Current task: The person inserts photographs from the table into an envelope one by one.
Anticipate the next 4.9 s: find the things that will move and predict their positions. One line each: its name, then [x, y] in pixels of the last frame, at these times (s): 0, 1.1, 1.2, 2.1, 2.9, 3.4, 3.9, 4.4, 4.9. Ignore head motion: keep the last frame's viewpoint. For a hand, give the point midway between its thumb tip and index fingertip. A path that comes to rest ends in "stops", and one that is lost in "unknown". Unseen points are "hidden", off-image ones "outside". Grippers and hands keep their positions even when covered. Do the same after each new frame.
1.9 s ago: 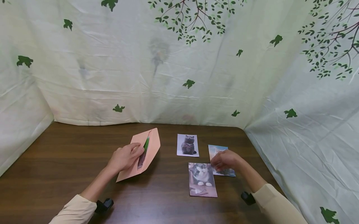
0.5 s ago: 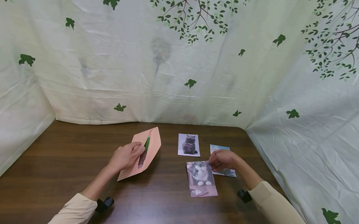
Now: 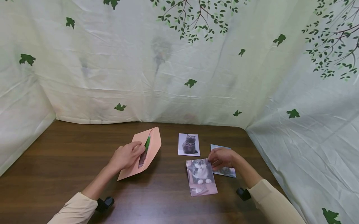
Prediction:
gray and white cat photo: [201, 177] [192, 163] [191, 160] [179, 146] [168, 143] [161, 147] [156, 149] [153, 149] [151, 147]
right hand: [203, 159] [197, 147] [196, 146] [187, 133] [177, 130] [169, 133] [164, 135] [160, 134] [156, 134]

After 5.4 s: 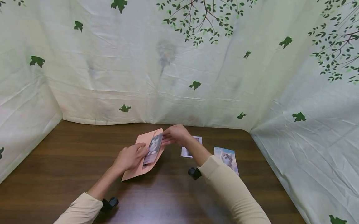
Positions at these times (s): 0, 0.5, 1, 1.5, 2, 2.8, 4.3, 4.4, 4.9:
gray and white cat photo: [153, 149] [151, 150] [150, 152] [150, 153] stops
right hand: [156, 135] [153, 136] [151, 138] [150, 139] [149, 141] stops

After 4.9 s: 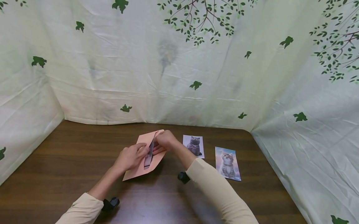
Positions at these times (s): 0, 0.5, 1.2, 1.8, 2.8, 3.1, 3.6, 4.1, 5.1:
right hand: [148, 142] [161, 136] [183, 133] [195, 139] [199, 141] [199, 138] [197, 136] stops

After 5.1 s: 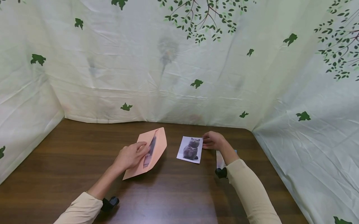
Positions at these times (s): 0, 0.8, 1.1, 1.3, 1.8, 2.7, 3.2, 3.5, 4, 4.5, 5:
dark gray cat photo with white background: [190, 149] [187, 149] [186, 150] [187, 149] [190, 147] [189, 141] [182, 140] [176, 142] [168, 146] [161, 150] [158, 150]
right hand: [197, 137] [194, 138] [193, 139] [194, 139] [197, 136] [197, 129] [189, 128] [183, 130] [175, 135] [169, 137] [164, 136]

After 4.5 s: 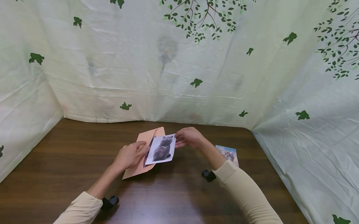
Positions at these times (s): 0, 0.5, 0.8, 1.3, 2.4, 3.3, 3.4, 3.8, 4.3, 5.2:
dark gray cat photo with white background: [161, 149] [158, 149] [155, 149] [152, 151] stops
right hand: [169, 136] [164, 135] [160, 136] [154, 137] [149, 140] [149, 140] [149, 140] [149, 140] [156, 137] [191, 133]

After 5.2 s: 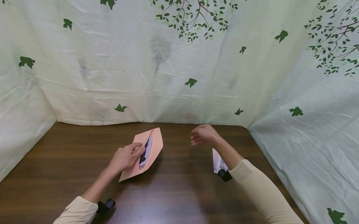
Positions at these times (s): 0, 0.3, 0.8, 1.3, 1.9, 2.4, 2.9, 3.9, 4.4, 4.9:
right hand: [186, 133] [200, 135] [217, 138] [228, 144] [230, 146] [227, 147] [227, 148] [226, 146] [225, 146] [224, 149]

